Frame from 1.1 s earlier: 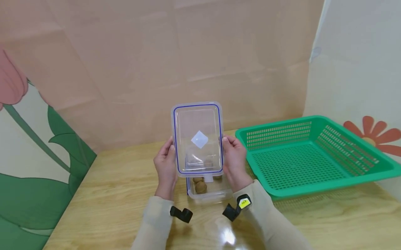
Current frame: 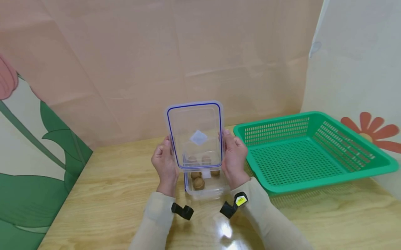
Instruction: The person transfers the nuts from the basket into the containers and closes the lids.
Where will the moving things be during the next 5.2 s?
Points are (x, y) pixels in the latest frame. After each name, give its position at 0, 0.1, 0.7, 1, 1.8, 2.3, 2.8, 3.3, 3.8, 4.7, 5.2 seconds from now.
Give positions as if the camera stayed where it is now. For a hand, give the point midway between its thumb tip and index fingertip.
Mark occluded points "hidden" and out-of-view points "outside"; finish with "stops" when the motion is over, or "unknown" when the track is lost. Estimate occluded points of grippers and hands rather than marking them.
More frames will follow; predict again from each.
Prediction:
clear plastic lid with blue seal: (196, 137) (195, 138) (198, 138) (200, 139) (203, 143) (200, 146) (201, 155) (202, 162) (205, 161) (207, 164) (207, 163)
left hand: (177, 145) (176, 145) (176, 149) (176, 150) (179, 154) (177, 156) (179, 160) (181, 165) (184, 167) (191, 167) (191, 165)
right hand: (235, 138) (234, 138) (234, 137) (232, 137) (234, 143) (233, 143) (233, 150) (232, 150) (235, 153) (236, 157) (235, 157)

